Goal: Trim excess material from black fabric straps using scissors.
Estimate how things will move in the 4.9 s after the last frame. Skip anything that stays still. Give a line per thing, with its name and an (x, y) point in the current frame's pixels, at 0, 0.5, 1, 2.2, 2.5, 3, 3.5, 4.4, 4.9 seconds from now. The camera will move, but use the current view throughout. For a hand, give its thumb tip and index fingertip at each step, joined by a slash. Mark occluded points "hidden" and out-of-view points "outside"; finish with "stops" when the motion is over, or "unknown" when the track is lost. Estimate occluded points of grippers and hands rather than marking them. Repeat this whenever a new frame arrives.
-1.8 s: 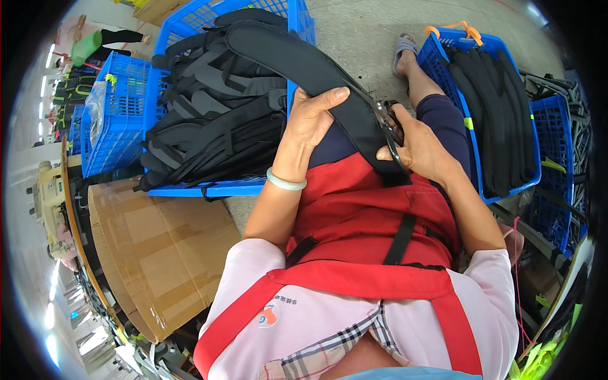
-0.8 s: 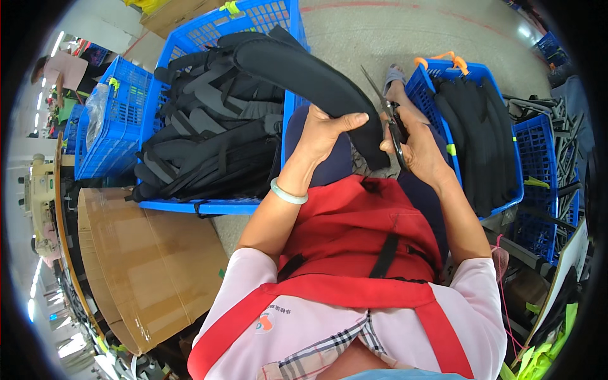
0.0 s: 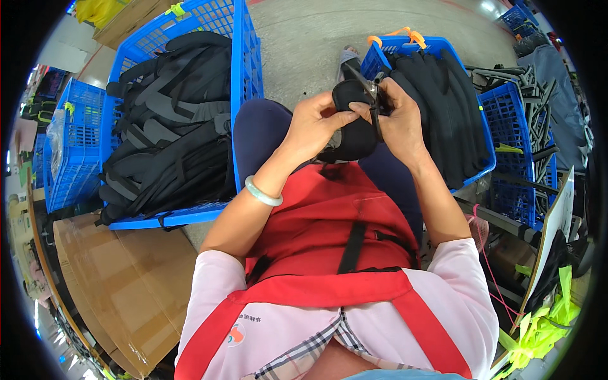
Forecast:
black-handled scissors: (371, 93) (421, 109) (340, 106) (336, 155) (342, 153) (335, 156) (343, 156) (333, 153) (336, 155)
black padded shoulder strap: (353, 128) (306, 78) (217, 105) (235, 108) (235, 108) (246, 109) (250, 111) (257, 108) (263, 113)
left hand: (354, 116)/(356, 101) (341, 91)/(347, 86) (295, 111)/(281, 97) (285, 131)/(275, 111) (285, 132)/(275, 111) (294, 138)/(285, 123) (300, 144)/(291, 126) (300, 148)/(293, 130) (285, 134)/(281, 125)
right hand: (355, 106)/(371, 101) (388, 104)/(386, 105) (316, 128)/(325, 125) (334, 203)/(346, 167) (337, 201)/(350, 163) (334, 204)/(342, 171) (340, 193)/(358, 174) (328, 189)/(348, 170) (335, 192)/(349, 167)

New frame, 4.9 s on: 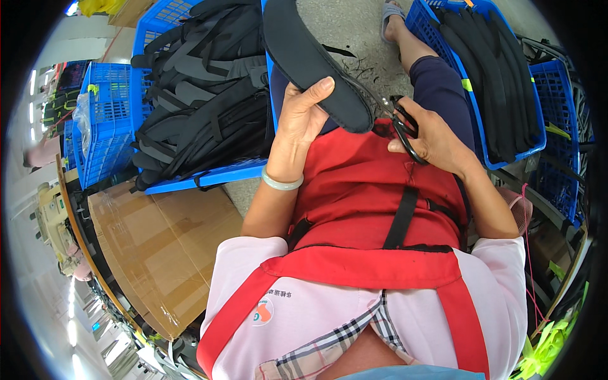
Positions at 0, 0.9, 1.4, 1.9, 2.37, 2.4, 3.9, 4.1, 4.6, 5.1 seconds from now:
black-handled scissors: (389, 106) (387, 109) (386, 104) (378, 101) (379, 94) (379, 93) (369, 87) (371, 88) (376, 88) (382, 90)
black padded shoulder strap: (302, 57) (299, 55) (303, 57) (296, 60) (312, 64) (315, 66) (316, 64) (317, 65) (321, 67) (327, 103)
left hand: (329, 79)/(325, 70) (339, 88)/(332, 75) (330, 82)/(326, 70) (334, 85)/(324, 68) (321, 68)/(316, 58) (325, 71)/(320, 60) (331, 71)/(323, 61) unknown
right hand: (387, 147)/(403, 121) (383, 155)/(406, 124) (386, 132)/(403, 114) (382, 130)/(389, 105) (387, 124)/(392, 101) (386, 124)/(391, 101) (376, 115)/(385, 93) (374, 113)/(381, 93) (376, 109)/(387, 94) (386, 110)/(401, 95)

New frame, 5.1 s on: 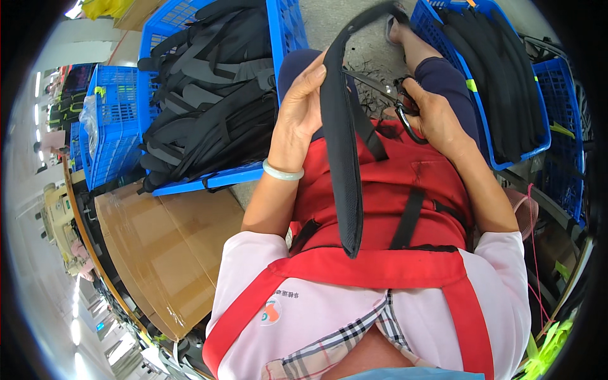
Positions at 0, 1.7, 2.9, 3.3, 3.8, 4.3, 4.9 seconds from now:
black-handled scissors: (389, 92) (416, 78) (376, 98) (376, 94) (380, 95) (374, 84) (367, 78)
black padded shoulder strap: (335, 104) (330, 91) (333, 87) (337, 91) (337, 96) (343, 94) (343, 94)
left hand: (321, 68)/(341, 47) (321, 71)/(325, 62) (337, 86)/(328, 74) (335, 79)/(328, 71) (325, 73)/(321, 63) (338, 79)/(332, 69) (328, 68)/(323, 61)
right hand: (393, 112)/(408, 96) (406, 110)/(409, 101) (385, 120)/(390, 102) (380, 114)/(389, 98) (383, 112)/(392, 99) (382, 109)/(391, 94) (374, 108)/(384, 89)

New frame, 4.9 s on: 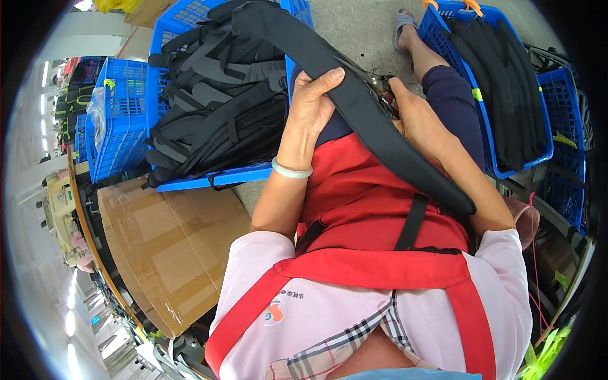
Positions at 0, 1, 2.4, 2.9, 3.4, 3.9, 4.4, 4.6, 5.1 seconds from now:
black-handled scissors: (376, 84) (377, 84) (363, 67) (355, 64) (363, 64) (439, 61) (520, 114) (518, 96) (513, 86)
black padded shoulder strap: (353, 98) (354, 101) (351, 100) (349, 101) (355, 106) (411, 81) (515, 72) (515, 72) hidden
left hand: (339, 72)/(334, 65) (340, 76)/(336, 67) (318, 50)/(316, 44) (320, 53)/(318, 46) (316, 52)/(315, 45) (336, 33)/(349, 30) (357, 55)/(365, 47) (354, 58)/(360, 49) (243, 95)/(245, 93)
right hand: (382, 112)/(392, 95) (385, 112)/(392, 93) (372, 90)/(378, 76) (363, 88)/(369, 71) (357, 81)/(363, 88) (426, 38)/(425, 46) (510, 103)/(510, 105) (506, 93)/(508, 95) (502, 86)/(507, 90)

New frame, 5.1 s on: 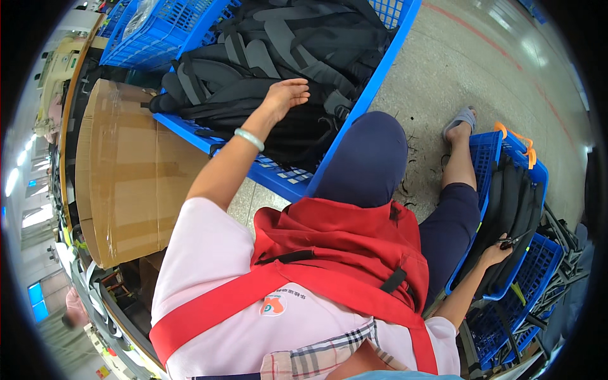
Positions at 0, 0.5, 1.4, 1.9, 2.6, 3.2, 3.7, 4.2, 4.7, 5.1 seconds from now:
black-handled scissors: (513, 240) (475, 184) (495, 212) (479, 194) (467, 189) (453, 187) (453, 187) (454, 183) stops
black padded shoulder strap: hidden hidden (443, 153) (457, 140) (453, 128) stops
left hand: (304, 84)/(307, 81) (311, 70)/(295, 63) (444, 173)/(459, 141) (455, 184)/(462, 169) (458, 138)/(459, 124) (454, 149)/(459, 131) (451, 149)/(457, 131) (453, 151)/(457, 137) (449, 151)/(455, 139) unknown
right hand: (505, 233)/(506, 238) (468, 193)/(475, 191) (458, 224)/(458, 214) (446, 204)/(456, 203) (438, 217)/(455, 202) (432, 203)/(454, 194) (435, 201)/(452, 197) (436, 199)/(451, 196) (428, 203)/(452, 188) (427, 206)/(449, 191)

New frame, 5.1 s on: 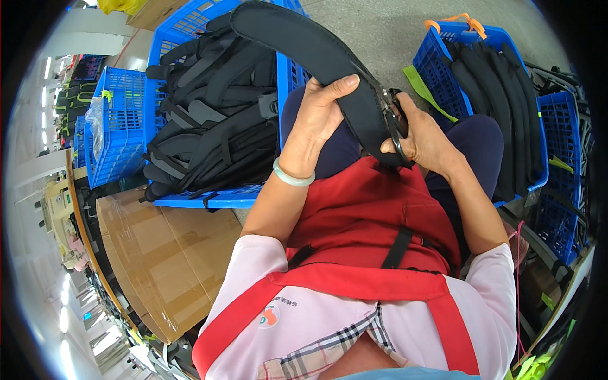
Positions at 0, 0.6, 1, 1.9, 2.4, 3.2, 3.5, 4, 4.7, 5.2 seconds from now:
black-handled scissors: (385, 103) (390, 104) (387, 104) (387, 99) (389, 103) (392, 99) (390, 101) (387, 100) (428, 82) (499, 71)
black padded shoulder strap: (333, 63) (334, 63) (334, 63) (332, 63) (338, 66) (338, 66) (343, 74) (341, 76) (394, 105) (443, 103)
right hand: (376, 140)/(393, 112) (379, 140)/(394, 110) (377, 138)/(393, 116) (378, 137)/(398, 114) (380, 142)/(397, 112) (382, 131)/(401, 116) (379, 133)/(400, 114) (379, 143)/(397, 111) (403, 98)/(418, 92) (467, 69)/(475, 67)

